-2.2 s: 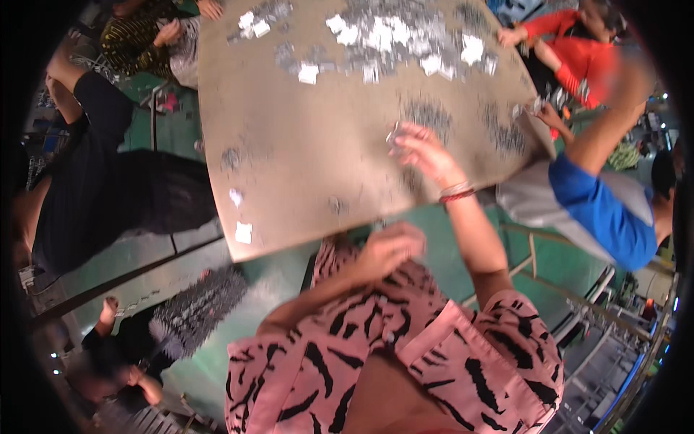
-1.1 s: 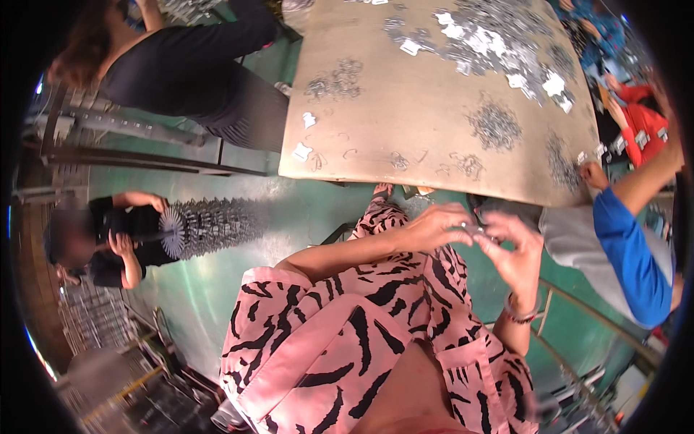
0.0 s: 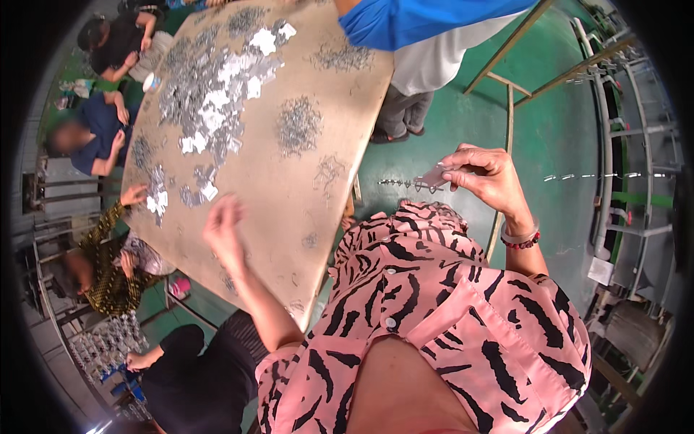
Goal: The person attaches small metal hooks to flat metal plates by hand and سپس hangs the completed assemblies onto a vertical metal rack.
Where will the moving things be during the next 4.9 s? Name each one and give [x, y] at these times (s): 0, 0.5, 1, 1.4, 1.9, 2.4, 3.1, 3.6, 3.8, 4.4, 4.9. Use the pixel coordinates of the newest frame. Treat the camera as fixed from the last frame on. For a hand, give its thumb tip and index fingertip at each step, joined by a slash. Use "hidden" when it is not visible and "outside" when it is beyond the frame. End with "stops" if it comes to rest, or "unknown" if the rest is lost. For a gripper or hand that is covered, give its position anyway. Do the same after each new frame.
chain of hooked metal plates: [421, 182] [488, 143] [597, 165] [622, 154] [621, 154] hidden hidden hidden hidden hidden hidden
chain of hooked metal plates: hidden hidden hidden hidden hidden hidden hidden hidden [214, 176] [211, 212] [200, 207]
flat metal plate: [436, 176] [495, 132] [597, 135] [646, 145] hidden hidden hidden hidden hidden hidden hidden
left hand: [232, 202]/[230, 194] [495, 117]/[490, 115] [611, 143]/[611, 132] [589, 90]/[589, 81] [552, 74]/[554, 71] [503, 105]/[501, 95] [247, 235]/[242, 235] [230, 241]/[235, 240] [233, 246]/[239, 242] [202, 210]/[205, 208] [190, 204]/[192, 202]
right hand: [450, 176]/[442, 162] [506, 138]/[502, 116] [599, 146]/[606, 137] [658, 148]/[658, 143] unknown

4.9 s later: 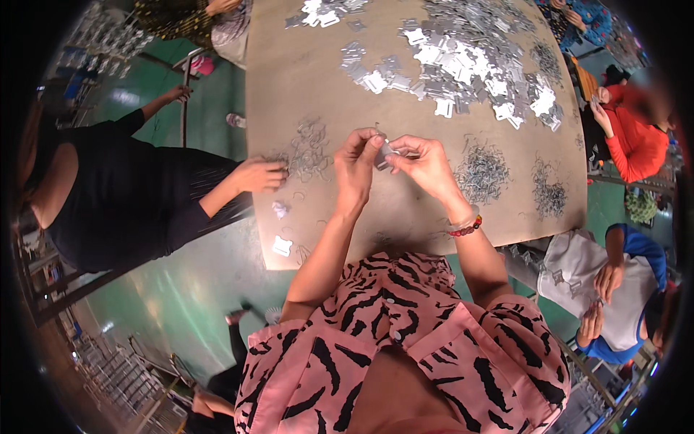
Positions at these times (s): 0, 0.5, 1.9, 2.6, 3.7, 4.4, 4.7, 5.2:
chain of hooked metal plates: [383, 154] [395, 156] [390, 133] [380, 141] [369, 138] [371, 143] [386, 162] [400, 160]
flat metal plate: hidden hidden hidden hidden hidden [435, 84] [415, 104] [419, 117]
left hand: [382, 138]/[383, 137] [408, 146]/[408, 143] [331, 156]/[331, 141] [333, 122]/[336, 120] [356, 129]/[353, 127] [358, 141]/[352, 141] [388, 145]/[383, 141] [398, 158]/[391, 146]
right hand: [389, 158]/[386, 151] [452, 120]/[447, 104] [411, 116]/[408, 104] [398, 128]/[396, 115] [403, 121]/[396, 110] [427, 96]/[443, 74] [414, 118]/[409, 86] [424, 131]/[421, 96]

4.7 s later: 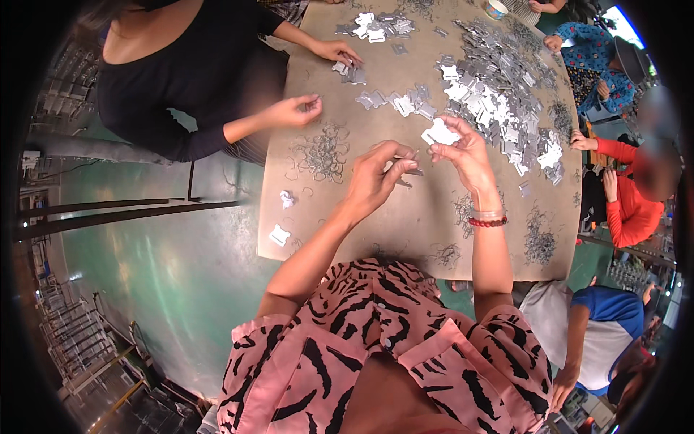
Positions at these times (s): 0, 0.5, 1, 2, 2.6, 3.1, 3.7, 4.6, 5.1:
chain of hooked metal plates: [407, 176] [419, 177] [436, 148] [405, 176] [430, 138] [448, 132] [444, 181] [386, 190] [403, 182]
flat metal plate: [440, 135] [444, 143] [457, 131] [412, 158] [432, 131] [450, 132] [448, 177] [387, 191] [403, 184]
flat metal plate: hidden hidden hidden hidden hidden hidden [456, 124] [411, 155] [426, 147]
left hand: [411, 162]/[408, 158] [417, 175]/[414, 164] [330, 171]/[329, 170] [410, 141]/[408, 136] [426, 119]/[425, 118] [437, 126]/[436, 120] [444, 164]/[442, 159] [369, 161]/[368, 149] [339, 172]/[337, 168]
right hand: [437, 146]/[439, 118] [446, 155]/[449, 126] [462, 133]/[467, 122] [421, 160]/[422, 151] [438, 145]/[437, 134] [483, 153]/[474, 145] [467, 130]/[470, 117] [423, 173]/[441, 163] [438, 161]/[452, 153]

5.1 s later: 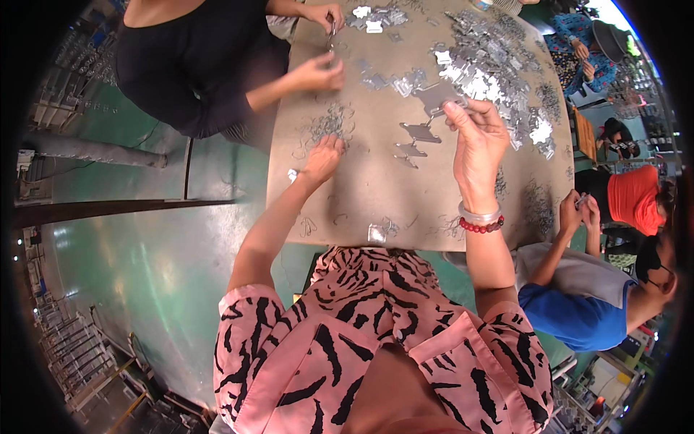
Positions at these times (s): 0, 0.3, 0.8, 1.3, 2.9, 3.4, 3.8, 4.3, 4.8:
chain of hooked metal plates: [420, 131] [424, 129] [417, 134] [437, 105] [446, 165] [456, 154] [447, 155] [439, 138] [441, 117]
flat metal plate: [438, 98] [437, 99] [431, 104] [428, 95] [452, 162] [460, 152] [449, 157] [445, 134] [442, 117]
flat metal plate: hidden hidden hidden hidden [468, 105] [497, 114] [480, 106] [476, 82] [476, 69]
left hand: [343, 152]/[341, 148] [393, 89]/[399, 86] [428, 78]/[429, 78] [414, 85]/[413, 86] [446, 149]/[448, 143] [460, 137]/[459, 133] [458, 143]/[452, 138] [364, 130]/[364, 114] [333, 138]/[331, 135]
right hand: [450, 108]/[461, 102] [449, 110]/[459, 107] [444, 115]/[454, 108] [462, 100]/[452, 96] [477, 108]/[478, 101] [504, 119]/[504, 96] [493, 100]/[498, 82] [507, 84]/[507, 68] [503, 71]/[502, 53]

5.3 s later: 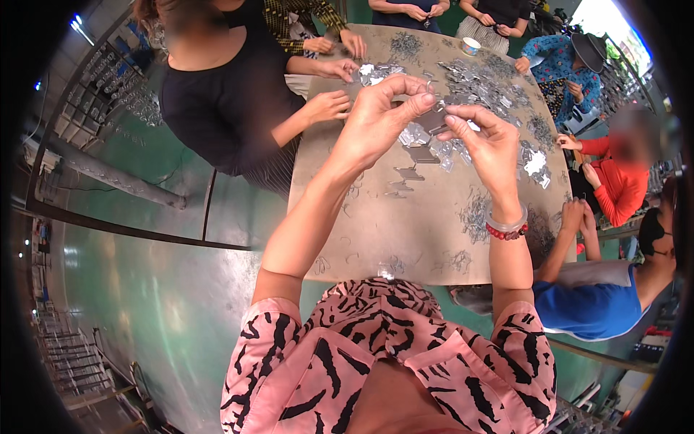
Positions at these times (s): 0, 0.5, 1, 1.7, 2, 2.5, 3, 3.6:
chain of hooked metal plates: [420, 154] [431, 141] [465, 112] [538, 241] [560, 312] [578, 353] [500, 352] [503, 339]
flat metal plate: [421, 155] [432, 140] hidden hidden hidden hidden hidden hidden
flat metal plate: [432, 118] [439, 111] [450, 95] [549, 242] [574, 304] hidden hidden hidden
flat metal plate: hidden hidden [446, 166] [560, 137] [626, 255] [589, 347] [530, 356] [528, 343]
left hand: [432, 98]/[433, 94] [442, 89]/[438, 86] [436, 78]/[424, 71] [556, 220]/[561, 211] [591, 293]/[585, 284] [558, 353]/[576, 329] [342, 207]/[332, 209] [429, 242]/[434, 238]
right hand: [452, 120]/[446, 111] [457, 116]/[452, 103] [441, 171]/[445, 164] [569, 149]/[578, 116] [631, 269]/[651, 227] [586, 347]/[599, 342] [528, 359]/[535, 354] [527, 348]/[537, 341]

